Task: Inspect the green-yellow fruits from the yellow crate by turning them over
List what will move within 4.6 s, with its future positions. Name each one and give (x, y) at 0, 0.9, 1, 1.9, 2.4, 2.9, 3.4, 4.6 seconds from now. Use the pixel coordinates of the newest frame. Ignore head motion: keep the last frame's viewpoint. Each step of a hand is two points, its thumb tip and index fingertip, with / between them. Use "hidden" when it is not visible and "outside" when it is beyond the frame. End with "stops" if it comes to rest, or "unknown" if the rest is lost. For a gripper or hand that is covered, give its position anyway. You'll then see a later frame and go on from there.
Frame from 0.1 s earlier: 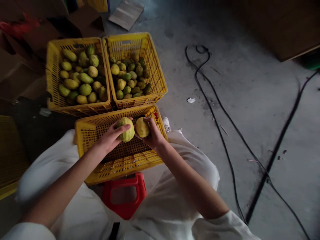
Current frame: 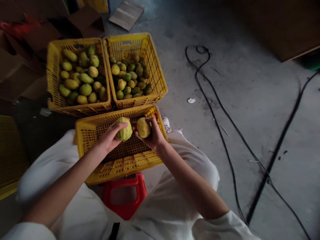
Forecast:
large ridged green fruit: (123, 129) (119, 132) (120, 132) (119, 131) (120, 128) (122, 126) (121, 126) (122, 121)
smooth yellow fruit: (143, 127) (142, 130) (143, 128) (140, 130) (142, 125) (142, 123) (142, 124) (140, 120)
left hand: (129, 124)/(128, 120) (117, 119)/(126, 122) (117, 120)/(127, 120) (115, 119)/(126, 123) (114, 123)/(122, 119) (118, 116)/(124, 116) (113, 115)/(119, 114) (116, 118)/(116, 112)
right hand: (144, 116)/(140, 118) (143, 118)/(137, 119) (144, 117)/(138, 118) (143, 116)/(135, 117) (145, 112)/(135, 114) (146, 114)/(138, 112) (147, 117)/(138, 115) (145, 117)/(139, 110)

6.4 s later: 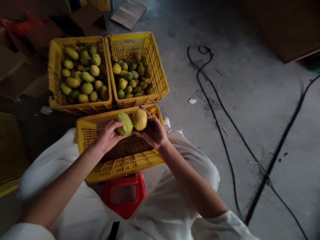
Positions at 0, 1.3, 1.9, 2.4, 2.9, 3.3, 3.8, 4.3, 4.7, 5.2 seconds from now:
large ridged green fruit: (123, 124) (129, 127) (119, 124) (120, 119) (120, 119) (122, 120) (122, 121) (123, 121) (125, 124) (123, 120)
smooth yellow fruit: (139, 119) (142, 119) (137, 122) (144, 119) (147, 116) (142, 120) (140, 120) (140, 120) (141, 122) (141, 119)
left hand: (125, 122)/(124, 118) (135, 129)/(130, 121) (120, 116)/(121, 117) (113, 113)/(118, 111) (120, 109)/(119, 109) (115, 112)/(122, 111) (123, 115)/(121, 113) (119, 120)/(121, 113) (131, 122)/(127, 119) (123, 113)/(122, 112)
right hand: (145, 115)/(140, 107) (147, 114)/(138, 117) (140, 120)/(140, 113) (143, 115)/(143, 109) (151, 109)/(145, 108) (145, 111)/(139, 113) (141, 116)/(138, 111) (148, 117)/(141, 109) (141, 113)/(136, 115) (146, 115)/(142, 112)

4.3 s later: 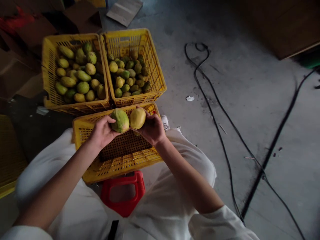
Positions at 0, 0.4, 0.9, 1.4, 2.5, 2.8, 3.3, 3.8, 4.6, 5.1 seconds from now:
smooth yellow fruit: (138, 119) (138, 121) (138, 118) (138, 119) (138, 118) (137, 118) (135, 112) (138, 116) stops
left hand: (116, 119)/(118, 112) (128, 121)/(124, 118) (119, 113)/(119, 112) (120, 115)/(121, 113) (112, 113)/(115, 110) (117, 109)/(120, 109) (116, 109)/(119, 106) (122, 112)/(122, 110) (119, 109)/(121, 109) (118, 110)/(120, 108)
right hand: (145, 115)/(139, 107) (138, 112)/(133, 114) (144, 114)/(139, 111) (144, 110)/(137, 111) (144, 112)/(140, 109) (139, 110)/(136, 107) (139, 112)/(139, 107) (136, 115)/(137, 104) (139, 113)/(138, 111) (143, 114)/(140, 109)

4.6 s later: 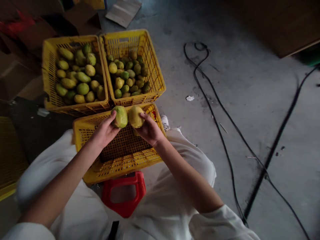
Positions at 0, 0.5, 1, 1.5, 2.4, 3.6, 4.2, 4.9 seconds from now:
large ridged green fruit: (119, 117) (119, 116) (120, 119) (121, 120) (123, 124) (120, 123) (121, 120) (118, 116)
left hand: (118, 110)/(120, 109) (117, 111)/(119, 108) (116, 114)/(119, 112) (124, 115)/(122, 114) (125, 117)/(122, 116) (119, 114)/(121, 115) (118, 112)/(121, 112) (116, 109)/(120, 108)
right hand: (138, 113)/(137, 111) (142, 114)/(139, 109) (136, 115)/(137, 108) (140, 111)/(137, 108) (137, 113)/(137, 110) (133, 116)/(135, 112) (137, 110)/(134, 111) (143, 106)/(138, 108)

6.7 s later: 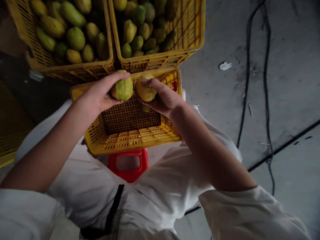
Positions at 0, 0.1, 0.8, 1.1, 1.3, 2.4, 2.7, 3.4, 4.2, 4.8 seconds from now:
large ridged green fruit: (122, 87) (124, 87) (128, 86) (128, 85) (132, 87) (128, 84) (126, 80) (127, 79) (126, 80) (128, 84)
smooth yellow fruit: (146, 87) (145, 89) (150, 84) (148, 85) (152, 84) (149, 82) (148, 79) (149, 79) (147, 83) (149, 83)
left hand: (128, 74)/(125, 73) (128, 73)/(128, 73) (134, 72)/(134, 73) (130, 73)/(131, 73) (139, 76)/(136, 75) (126, 67)/(131, 71) (126, 68)/(129, 68) (123, 67)/(126, 66) (123, 65)/(128, 67) (132, 70)/(134, 71)
right hand: (140, 79)/(142, 78) (141, 78)/(140, 77) (146, 69)/(144, 72) (151, 68)/(146, 73) (147, 65)/(146, 74) (151, 67)/(147, 71) (150, 69)/(146, 71) (155, 65)/(148, 70) (154, 70)/(149, 72) (143, 76)/(149, 71)

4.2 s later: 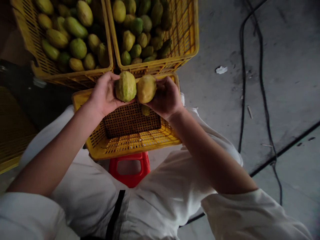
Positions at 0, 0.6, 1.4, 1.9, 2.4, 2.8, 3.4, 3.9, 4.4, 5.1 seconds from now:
left hand: (123, 73)/(127, 75) (131, 77)/(133, 79) (125, 73)/(130, 76) (129, 76)/(132, 76) (124, 75)/(126, 74) (134, 80)/(132, 81) (125, 72)/(129, 68) (127, 74)/(131, 74) (128, 73)/(132, 72) (118, 74)/(122, 72)
right hand: (152, 77)/(147, 79) (142, 83)/(147, 78) (146, 74)/(144, 78) (144, 76)/(144, 78) (150, 76)/(146, 78) (143, 78)/(143, 80) (153, 71)/(147, 76) (143, 81)/(143, 81) (140, 81)/(142, 82) (148, 74)/(144, 77)

